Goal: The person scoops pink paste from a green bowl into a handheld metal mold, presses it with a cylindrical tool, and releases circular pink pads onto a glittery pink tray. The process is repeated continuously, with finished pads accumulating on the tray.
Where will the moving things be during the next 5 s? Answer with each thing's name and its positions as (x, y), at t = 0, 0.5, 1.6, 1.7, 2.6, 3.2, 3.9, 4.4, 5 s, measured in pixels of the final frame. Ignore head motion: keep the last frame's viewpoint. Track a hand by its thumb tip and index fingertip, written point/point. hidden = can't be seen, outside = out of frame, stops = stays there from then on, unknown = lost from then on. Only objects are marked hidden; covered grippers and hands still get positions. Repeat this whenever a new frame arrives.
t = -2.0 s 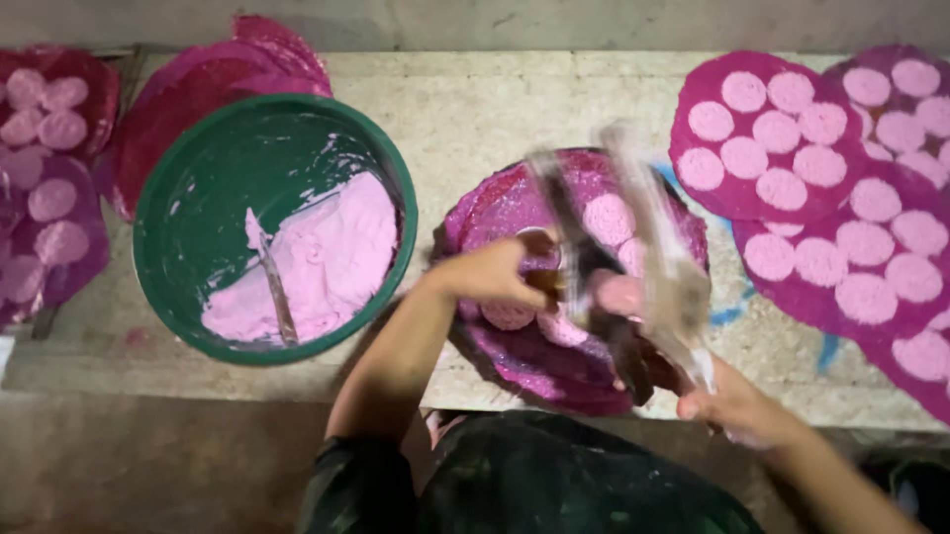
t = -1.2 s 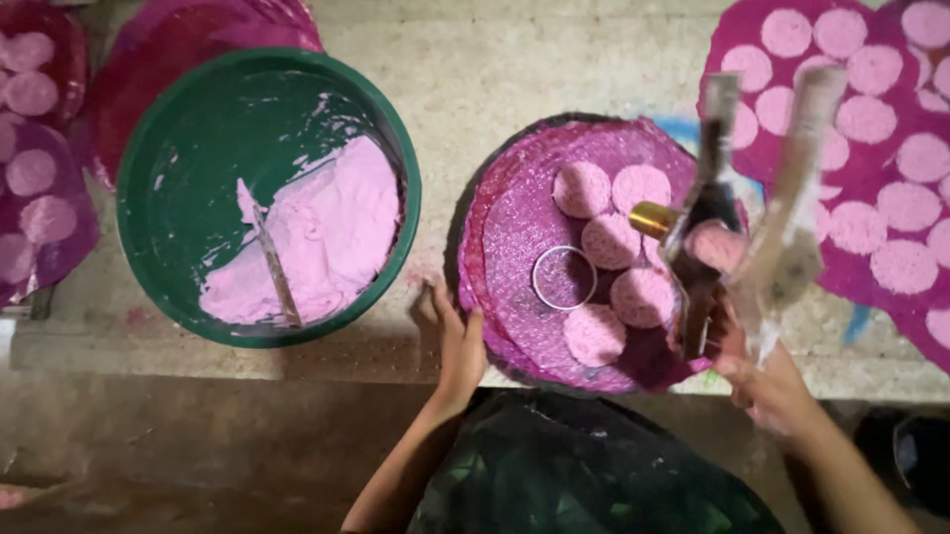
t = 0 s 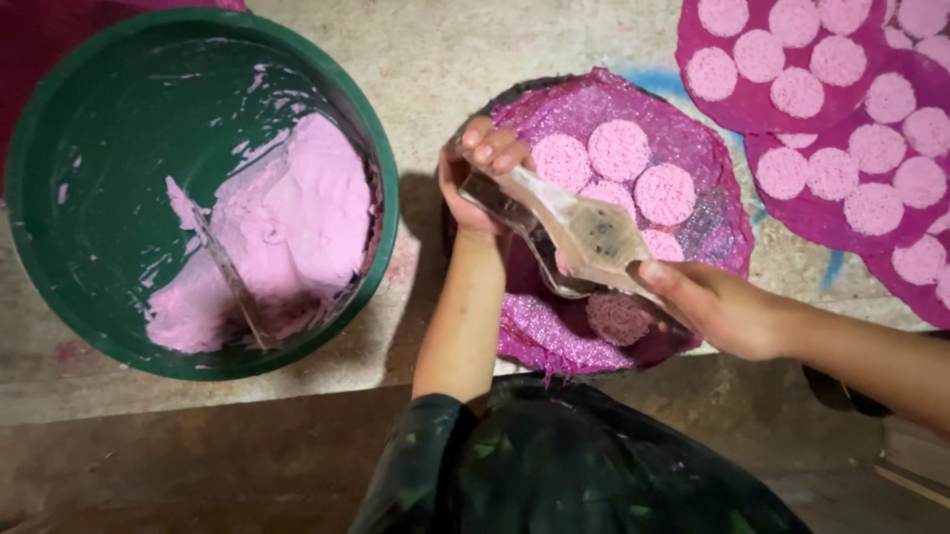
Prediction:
metal hand press with brass barrel and plunger: (582, 240) (594, 217) (598, 214) (605, 212) (786, 255) (792, 251) (542, 182) (529, 174) (527, 185)
white plastic ring: (569, 264) (569, 264) (569, 264) (569, 264) (580, 259) (526, 214) (515, 218) stops
left hand: (447, 155)/(468, 149) (473, 127)/(498, 128) (485, 108)/(519, 103) (494, 114)/(526, 113) (575, 298)/(566, 216) (537, 249)/(503, 165) (373, 111)/(419, 123) (391, 121)/(420, 138) (392, 121)/(420, 138)
right hand: (645, 265)/(649, 304) (656, 246)/(665, 280) (657, 243)/(645, 263) (677, 253)/(649, 265) (843, 347)/(744, 290) (838, 347)/(743, 291) (600, 181)/(612, 228) (579, 185)/(605, 206) (579, 184)/(597, 223)

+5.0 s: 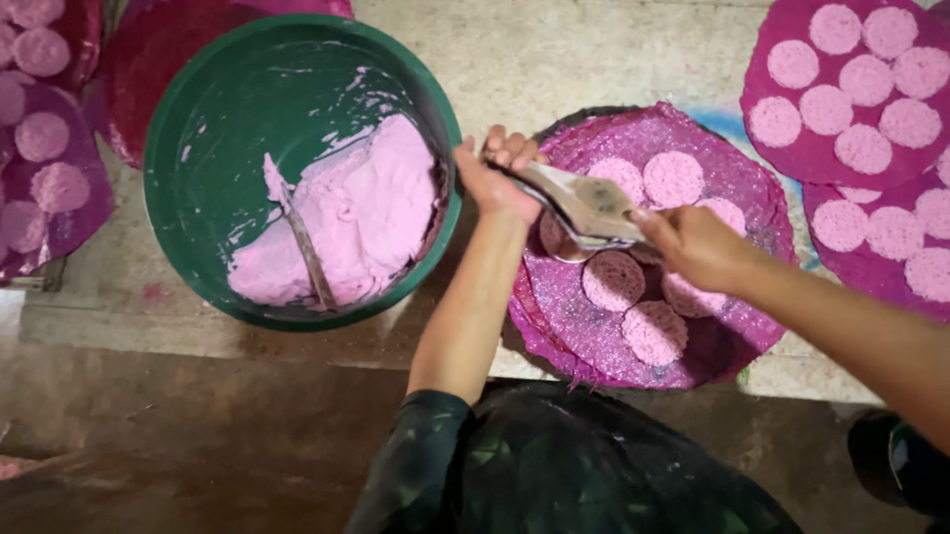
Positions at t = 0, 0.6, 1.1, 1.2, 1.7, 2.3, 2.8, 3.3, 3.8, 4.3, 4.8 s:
metal hand press with brass barrel and plunger: (585, 205) (579, 189) (731, 192) (753, 198) (793, 190) (485, 107) (471, 107) stops
white plastic ring: (567, 233) (567, 233) (578, 234) (578, 235) (571, 220) (474, 330) (472, 321) stops
translucent pink plastic sheet with pads: (653, 245) (653, 245) (653, 245) (653, 245) (653, 245) (653, 245) (653, 245) (671, 256) (696, 268) (700, 280) (899, 308)
round tray covered in glittery pink sheets: (649, 246) (649, 246) (649, 246) (649, 246) (649, 246) (649, 246) (649, 246) (665, 263) (689, 287) stops
left hand: (469, 132)/(492, 149) (465, 101)/(494, 118) (571, 278)/(569, 186) (568, 272)/(570, 185) (578, 264)/(551, 175) (486, 360)/(462, 297) (514, 282)/(508, 243) (537, 250)/(523, 213) (558, 257)/(555, 231) (578, 261)/(572, 256) (766, 211)/(762, 204)
right hand: (636, 209)/(648, 250) (626, 198)/(628, 225) (795, 263)/(720, 251) (810, 283)/(732, 262) (828, 276)/(741, 267) (484, 143)/(505, 129) (704, 168)/(721, 132) (813, 293)/(820, 267) (839, 289)/(876, 270) (819, 267)/(830, 254) outside

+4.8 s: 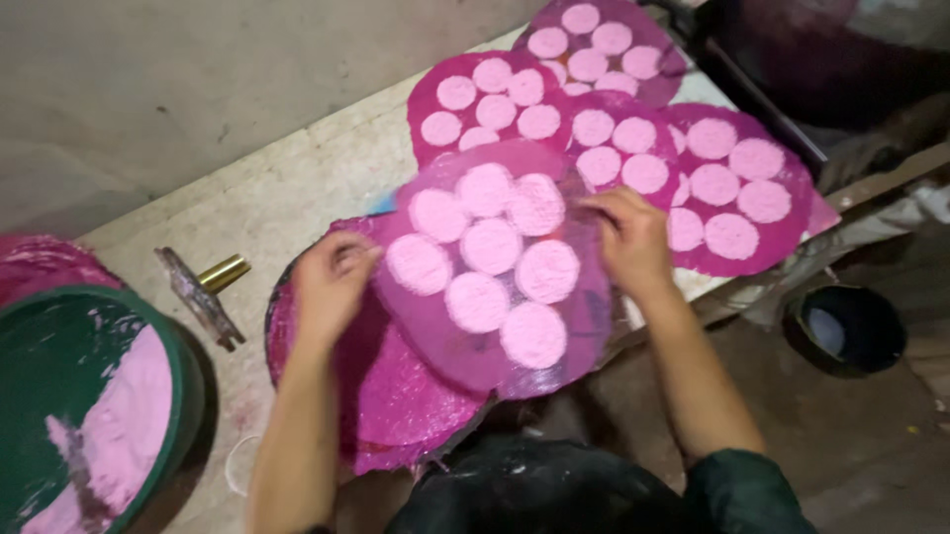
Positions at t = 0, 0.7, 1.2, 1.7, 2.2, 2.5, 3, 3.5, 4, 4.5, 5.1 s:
metal hand press with brass barrel and plunger: (203, 292) (203, 292) (203, 292) (211, 288) (306, 207) (370, 338) outside outside outside outside outside
white plastic ring: (251, 466) (251, 466) (251, 466) (273, 472) (395, 367) (375, 366) (379, 357) stops
wooden paste stick: (80, 475) (80, 475) (80, 475) (80, 475) (80, 475) (80, 475) (80, 475) (80, 475) (137, 516) (154, 344) (145, 377)
translucent pink plastic sheet with pads: (497, 267) (606, 240) (550, 263) (550, 263) (550, 263) (550, 263) (550, 263) hidden hidden hidden hidden
left hand: (375, 256)/(372, 252) (419, 229)/(404, 210) (240, 493)/(206, 502) (243, 485)/(233, 488) (343, 372)/(336, 371) (331, 384)/(309, 338) outside outside outside outside outside
right hand: (602, 214)/(582, 204) (670, 276)/(667, 264) (351, 329)/(342, 322) (202, 328)/(224, 322) (343, 263)/(337, 254) (430, 363)/(419, 333) outside/(347, 519) (93, 462)/(48, 474) (57, 514)/(76, 499) (86, 405)/(110, 398) (93, 490)/(106, 486)

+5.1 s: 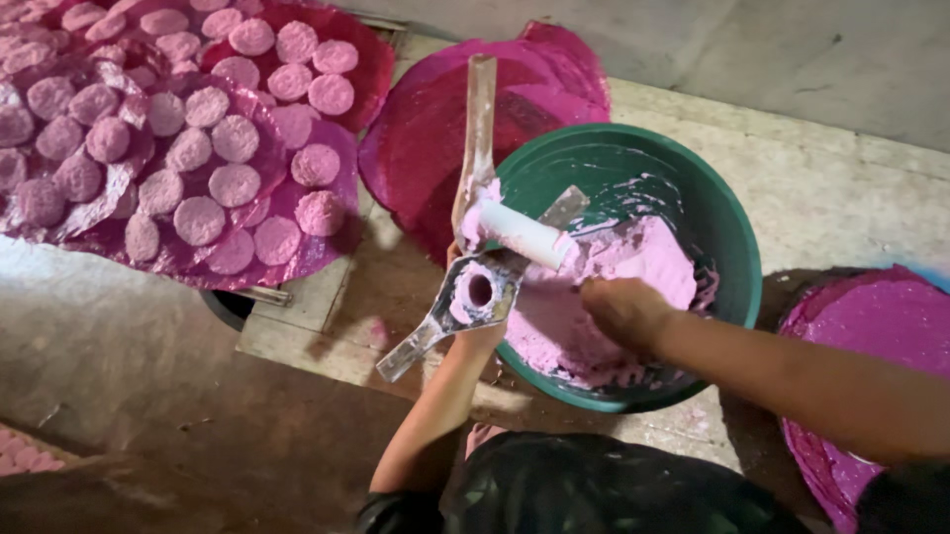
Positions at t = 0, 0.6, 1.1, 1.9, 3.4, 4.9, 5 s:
metal hand press with brass barrel and plunger: (482, 260) (485, 258) (487, 258) (549, 253) (579, 261) (534, 277) (547, 271)
wooden paste stick: (705, 264) (676, 281) (686, 246) (741, 203) (723, 247) (792, 259) (738, 263)
left hand: (514, 271)/(480, 238) (517, 261)/(479, 224) (525, 259)/(490, 223) (569, 280)/(544, 202) (565, 282)/(558, 220) (537, 279)/(537, 232) (560, 298)/(561, 248)
right hand: (592, 308)/(593, 311) (598, 270)/(598, 275) (613, 256)/(618, 261) (637, 260)/(630, 258) (652, 280)/(641, 271) (694, 303)/(666, 281) (652, 306)/(617, 281)

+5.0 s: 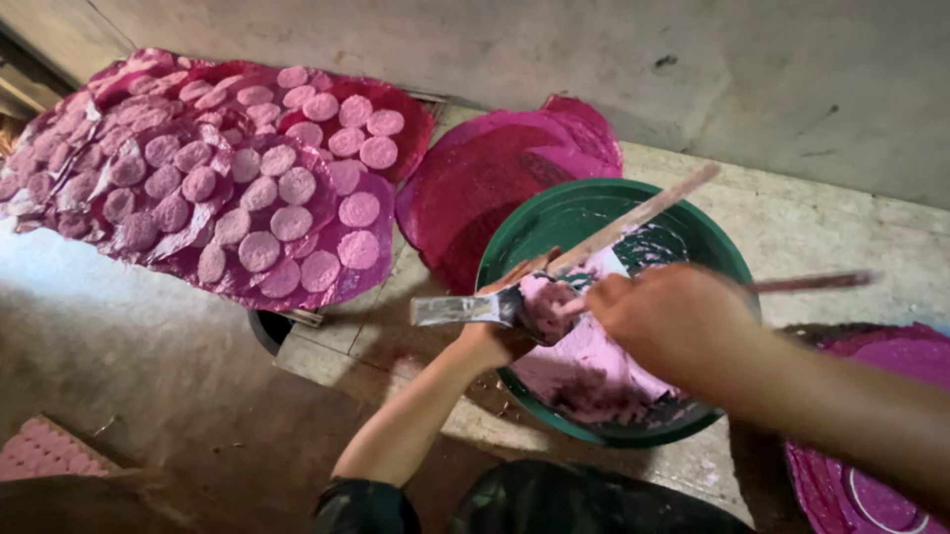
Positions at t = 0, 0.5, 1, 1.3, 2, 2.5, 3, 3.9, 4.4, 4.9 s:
metal hand press with brass barrel and plunger: (545, 286) (552, 271) (513, 241) (515, 235) (620, 314) (828, 497) outside (879, 427) (888, 420) (894, 439)
wooden paste stick: (720, 292) (733, 300) (591, 298) (608, 299) (626, 303) (639, 306) stops
left hand: (565, 324)/(567, 278) (556, 301)/(547, 250) (523, 268)/(503, 226) (535, 266)/(522, 220) (582, 360)/(606, 336) (752, 478)/(752, 436) (949, 513)/outside (766, 316)/(787, 327) (788, 314)/(805, 324) (787, 325)/(809, 333)
right hand: (637, 323)/(607, 300) (632, 318)/(619, 294) (587, 317)/(573, 266) (612, 326)/(606, 298) (733, 304)/(682, 243) outside outside outside/(919, 520) outside/(945, 496) outside

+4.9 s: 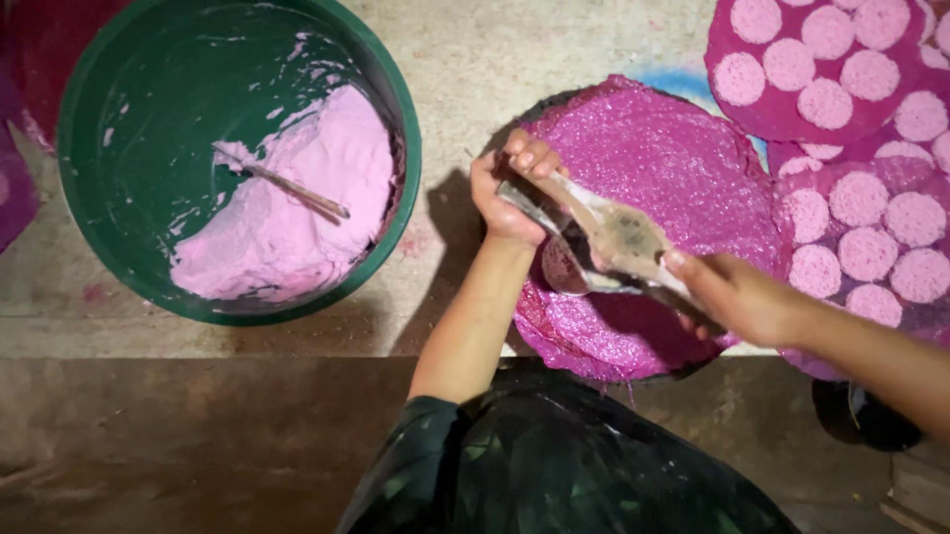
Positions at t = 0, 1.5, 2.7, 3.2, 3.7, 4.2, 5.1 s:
metal hand press with brass barrel and plunger: (609, 242) (782, 266) (638, 231) (579, 190) (586, 167) (596, 157) (837, 187)
white plastic ring: (570, 266) (605, 266) (589, 227) (589, 227) (589, 227) (589, 227) (623, 225)
left hand: (490, 148)/(511, 150) (590, 303)/(586, 222) (529, 102)/(592, 104) (453, 99)/(484, 127) (471, 72)/(501, 104) (487, 68)/(516, 96) (611, 235)/(576, 160)
right hand: (667, 251)/(677, 305) (804, 350)/(733, 305) (696, 249)/(667, 301) (631, 199)/(640, 243) (635, 183)/(638, 207) (655, 171)/(662, 214) (861, 295)/(767, 273)

